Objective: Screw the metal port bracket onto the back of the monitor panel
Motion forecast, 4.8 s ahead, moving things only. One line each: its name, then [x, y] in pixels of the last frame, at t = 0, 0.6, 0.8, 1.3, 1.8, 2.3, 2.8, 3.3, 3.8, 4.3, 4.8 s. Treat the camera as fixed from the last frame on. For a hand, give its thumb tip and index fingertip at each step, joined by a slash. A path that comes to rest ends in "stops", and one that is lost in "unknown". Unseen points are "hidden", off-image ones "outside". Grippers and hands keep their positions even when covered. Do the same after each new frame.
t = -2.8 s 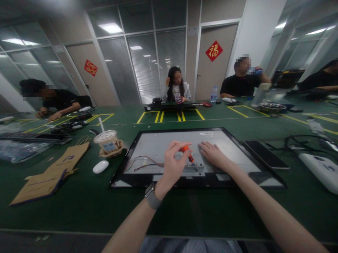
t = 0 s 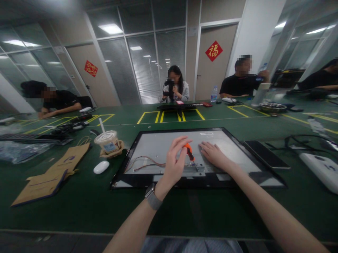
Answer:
left hand: [185, 147]/[192, 143] [191, 150]/[194, 143] [190, 150]/[194, 143] [188, 151]/[193, 139] [189, 151]/[193, 140] [193, 152]/[195, 143] [195, 154]/[196, 146] [196, 153]/[193, 151] [194, 152]/[196, 148] [189, 149]/[194, 143] [190, 150]/[194, 143]

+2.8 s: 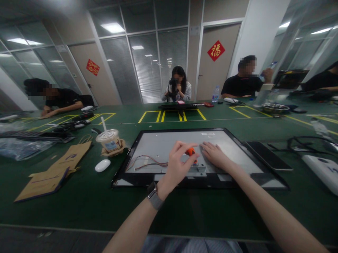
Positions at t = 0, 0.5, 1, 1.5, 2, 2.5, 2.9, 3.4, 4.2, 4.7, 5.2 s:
orange and black screwdriver: [194, 158] [193, 158] [194, 158] [193, 157] [194, 156] [193, 155] [180, 151] [179, 151] stops
left hand: [197, 154]/[198, 146] [198, 153]/[195, 151] [196, 152]/[198, 148] [191, 148]/[196, 143] [192, 150]/[196, 143] [190, 151]/[196, 140] [185, 145]/[183, 137] [185, 145]/[183, 139] [173, 138]/[180, 138] [182, 144]/[184, 142] [182, 143]/[183, 144]

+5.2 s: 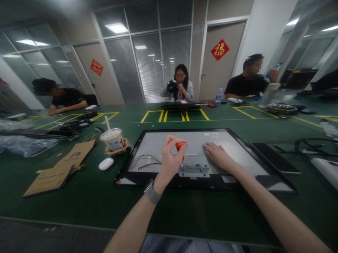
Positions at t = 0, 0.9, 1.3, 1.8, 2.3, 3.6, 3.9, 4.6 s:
left hand: [185, 143]/[187, 144] [184, 143]/[187, 141] [178, 141]/[186, 136] [180, 140]/[184, 138] [178, 140]/[185, 139] [186, 144]/[187, 143] [179, 141]/[186, 136] [185, 143]/[186, 141]

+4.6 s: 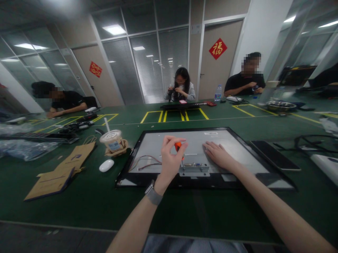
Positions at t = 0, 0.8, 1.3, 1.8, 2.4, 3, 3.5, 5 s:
left hand: [185, 143]/[186, 141] [177, 142]/[186, 139] [179, 142]/[187, 138] [179, 142]/[187, 140] [186, 143]/[180, 140] [178, 139]/[185, 139] [186, 142]/[188, 142] [185, 142]/[189, 142]

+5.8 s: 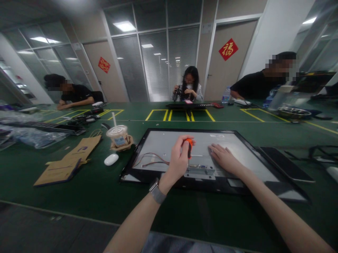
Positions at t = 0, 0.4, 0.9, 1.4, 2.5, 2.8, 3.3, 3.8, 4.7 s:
orange and black screwdriver: [189, 152] [189, 151] [190, 153] [193, 150] [204, 157] stops
left hand: [187, 141]/[193, 140] [188, 140]/[194, 136] [192, 143]/[198, 141] [195, 149]/[200, 139] [206, 153]/[204, 144] [203, 150]/[207, 146] [205, 150]/[208, 148] [201, 148]/[207, 144] [203, 150]/[206, 145]

